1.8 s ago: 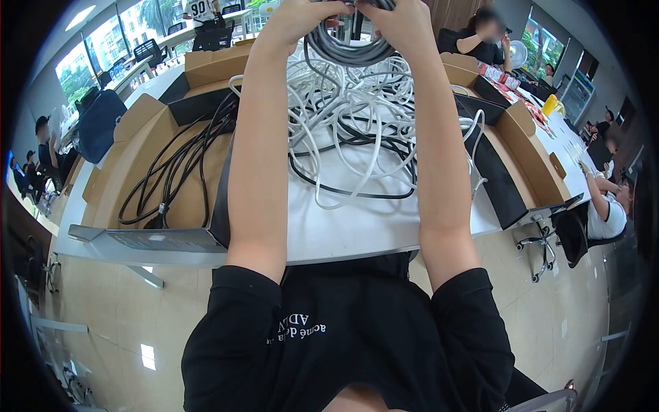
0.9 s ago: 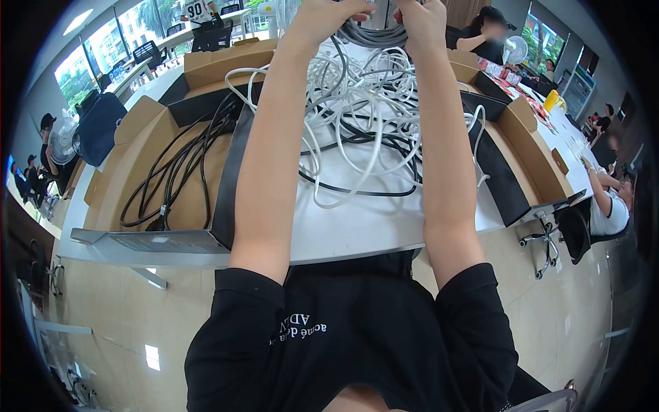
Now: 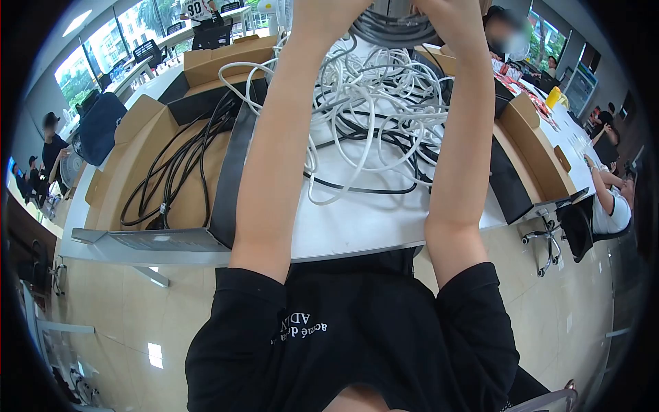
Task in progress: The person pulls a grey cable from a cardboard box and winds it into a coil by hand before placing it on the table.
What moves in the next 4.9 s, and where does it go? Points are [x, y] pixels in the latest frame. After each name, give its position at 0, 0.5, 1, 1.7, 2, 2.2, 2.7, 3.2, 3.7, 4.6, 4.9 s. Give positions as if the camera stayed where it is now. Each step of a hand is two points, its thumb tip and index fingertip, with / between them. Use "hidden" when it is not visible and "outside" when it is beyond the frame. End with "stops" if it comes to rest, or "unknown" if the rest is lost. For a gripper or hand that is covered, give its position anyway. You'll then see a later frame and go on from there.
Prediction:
coiled grey cable: [395, 25] [383, 7] [374, 24] [378, 5] [368, 9] [376, 18] [381, 18] [377, 7] [366, 3] [398, 10] [405, 15]

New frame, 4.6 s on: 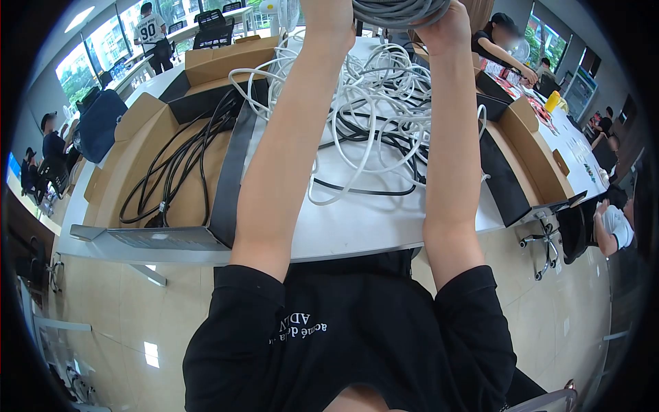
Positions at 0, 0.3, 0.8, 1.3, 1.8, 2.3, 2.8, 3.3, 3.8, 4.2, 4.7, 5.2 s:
coiled grey cable: [399, 13] [407, 18] [384, 19] [358, 25] [355, 22] [356, 13] [407, 8] [400, 15] [389, 19] [389, 20] [385, 26] [364, 29]
left hand: outside outside outside [336, 2]/[335, 9] [334, 0]/[331, 7] outside outside outside outside outside outside/[365, 1] outside
right hand: outside outside outside [372, 2]/outside outside outside outside outside outside outside [396, 11]/outside outside

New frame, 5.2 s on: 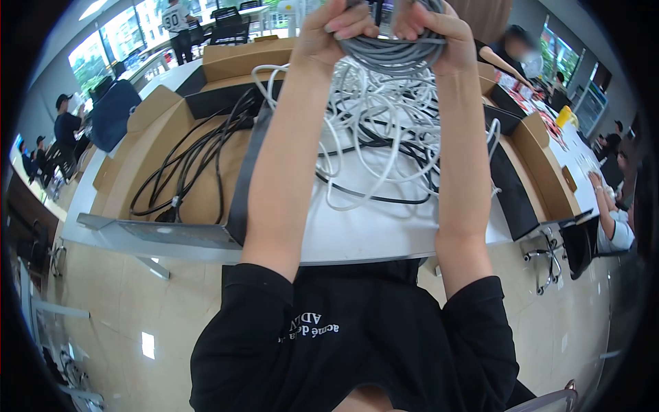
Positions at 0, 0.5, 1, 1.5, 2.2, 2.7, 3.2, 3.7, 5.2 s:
coiled grey cable: [392, 39] [408, 33] [392, 29] [387, 24] [397, 34] [405, 45] [400, 38] [401, 34] [441, 53]
left hand: outside outside outside outside outside/[383, 3] [388, 20]/outside [377, 16]/[371, 8] [375, 7]/outside [435, 36]/[435, 19]
right hand: [417, 8]/[411, 10] [426, 2]/outside [410, 15]/[417, 0] outside [397, 14]/[394, 2] [411, 20]/[414, 12] [399, 24]/outside [417, 36]/[411, 25] [452, 36]/outside

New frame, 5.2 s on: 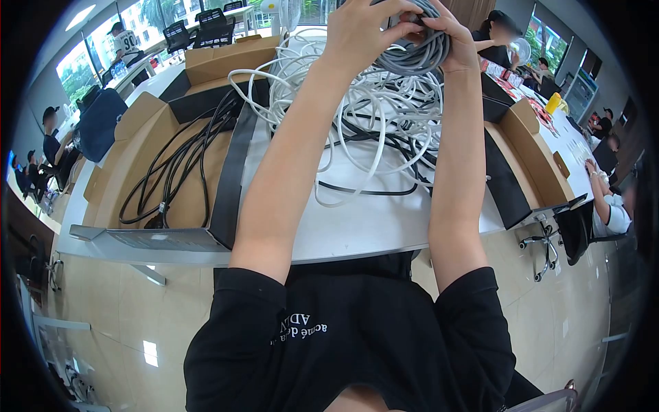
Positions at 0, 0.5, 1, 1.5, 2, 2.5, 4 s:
coiled grey cable: [414, 39] [394, 45] [386, 49] [384, 49] [359, 50] [459, 54] [504, 132]
left hand: [413, 25]/[412, 7] [401, 22]/[395, 11] [392, 25]/[390, 16] [357, 6]/outside [334, 1]/[323, 33] [372, 8]/[366, 25] [404, 88]/[385, 86]
right hand: [431, 24]/outside [410, 23]/[399, 0] [383, 41]/[389, 8] [356, 32]/[356, 7] [343, 31]/[339, 13] [461, 47]/[457, 39] [413, 85]/[414, 77]

